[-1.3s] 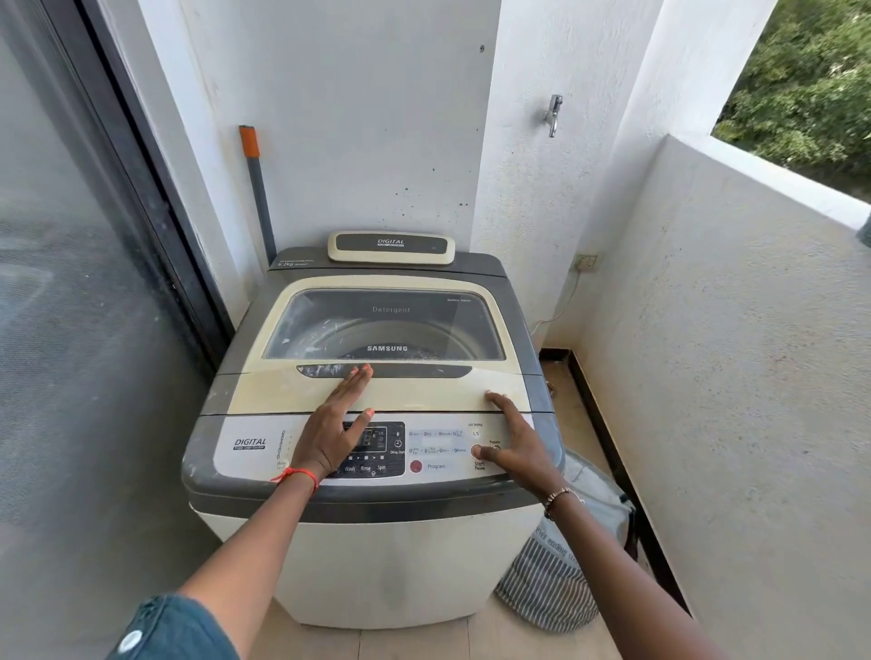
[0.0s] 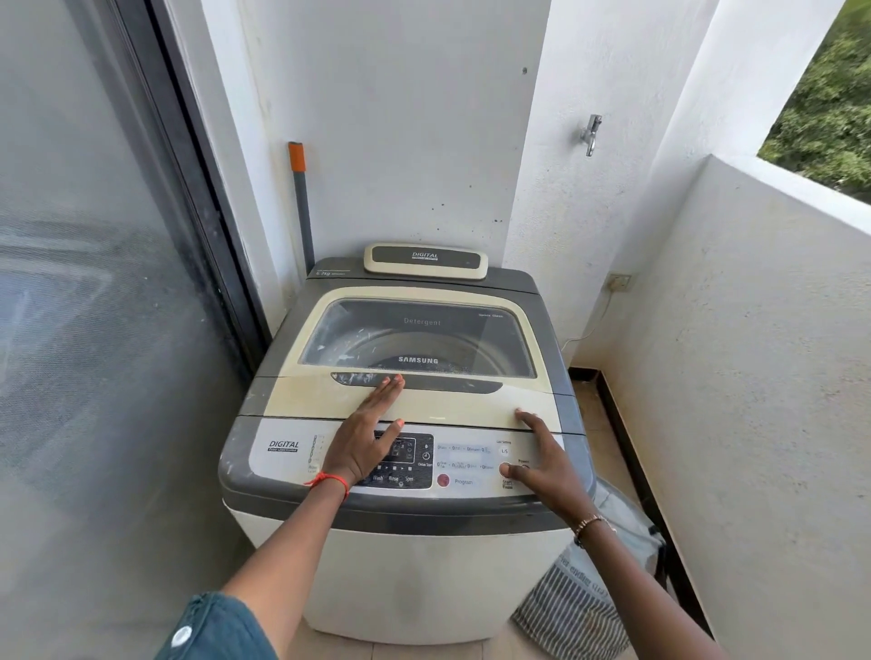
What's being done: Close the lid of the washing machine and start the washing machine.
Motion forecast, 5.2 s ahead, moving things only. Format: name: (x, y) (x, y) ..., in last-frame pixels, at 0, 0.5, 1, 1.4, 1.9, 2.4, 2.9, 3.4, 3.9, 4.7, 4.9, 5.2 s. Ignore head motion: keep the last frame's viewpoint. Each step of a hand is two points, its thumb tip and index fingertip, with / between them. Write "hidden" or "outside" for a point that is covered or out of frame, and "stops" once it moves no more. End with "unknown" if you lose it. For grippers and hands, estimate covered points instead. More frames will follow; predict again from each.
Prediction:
left hand: (403, 419)/(402, 376) (401, 419)/(400, 376) (403, 419)/(400, 376) (400, 420)/(400, 375) (402, 422)/(401, 376) (401, 416)/(397, 373) (402, 411)/(383, 380) (380, 400)/(372, 368) (383, 401)/(373, 368) (385, 403)/(375, 361) stops
right hand: (501, 469)/(516, 415) (498, 471)/(516, 416) (501, 470)/(516, 410) (500, 471)/(520, 411) (501, 469)/(519, 411) (483, 454)/(516, 404) (479, 421)/(507, 391) (480, 406)/(508, 382) stops

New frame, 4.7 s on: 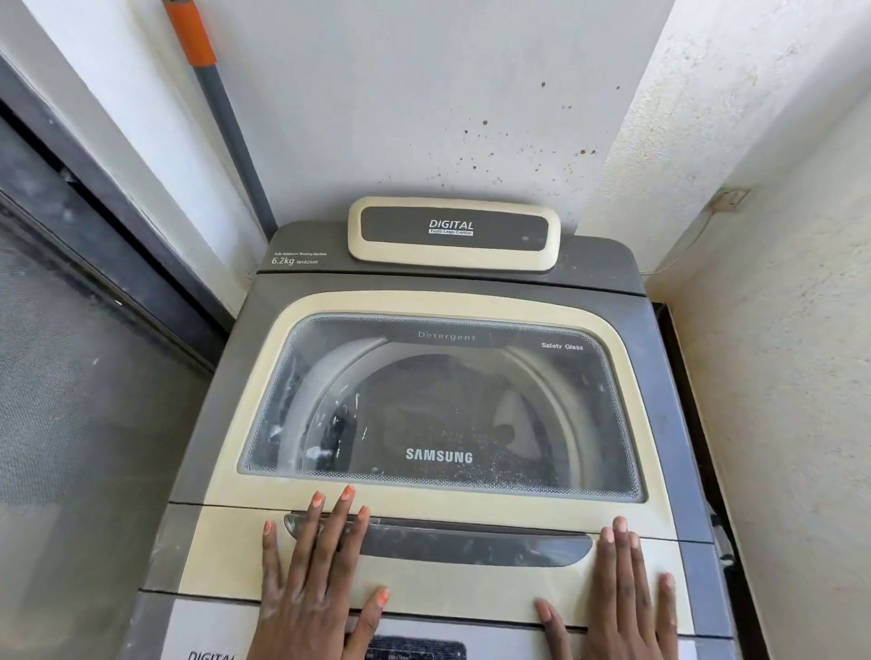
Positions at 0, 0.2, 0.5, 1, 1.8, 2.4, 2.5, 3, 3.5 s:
right hand: (539, 582)/(599, 515) (538, 576)/(600, 517) (537, 577)/(599, 517) (537, 580)/(600, 518) (548, 601)/(599, 528) (551, 604)/(603, 529) (556, 605)/(607, 528) (552, 617)/(610, 536) (537, 615)/(592, 532)

